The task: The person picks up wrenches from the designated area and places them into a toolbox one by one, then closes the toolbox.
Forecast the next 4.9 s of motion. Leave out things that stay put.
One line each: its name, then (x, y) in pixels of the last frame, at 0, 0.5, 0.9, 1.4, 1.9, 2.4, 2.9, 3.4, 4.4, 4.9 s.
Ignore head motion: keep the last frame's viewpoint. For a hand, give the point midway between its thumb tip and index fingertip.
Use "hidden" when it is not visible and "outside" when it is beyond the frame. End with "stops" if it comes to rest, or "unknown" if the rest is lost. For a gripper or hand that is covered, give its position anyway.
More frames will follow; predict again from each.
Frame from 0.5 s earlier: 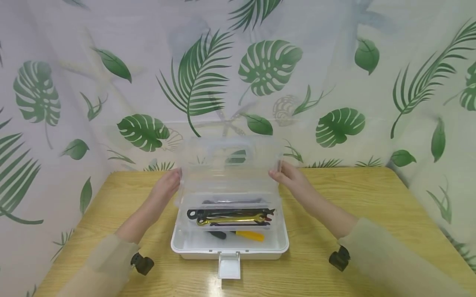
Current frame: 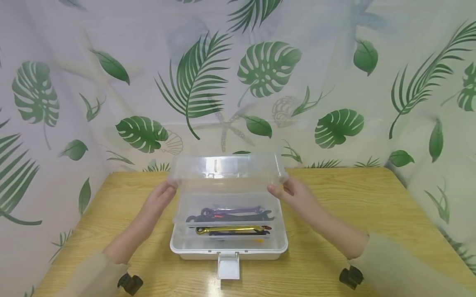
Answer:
white plastic toolbox with clear lid: (228, 209) (227, 211) (227, 214) (227, 216) stops
left hand: (190, 180) (187, 187) (191, 196) (194, 208) (196, 216) (198, 217) (197, 217) (196, 216) (217, 226) (226, 235)
right hand: (274, 176) (273, 186) (275, 196) (276, 207) (276, 215) (275, 215) (276, 216) (276, 215) (261, 224) (251, 229)

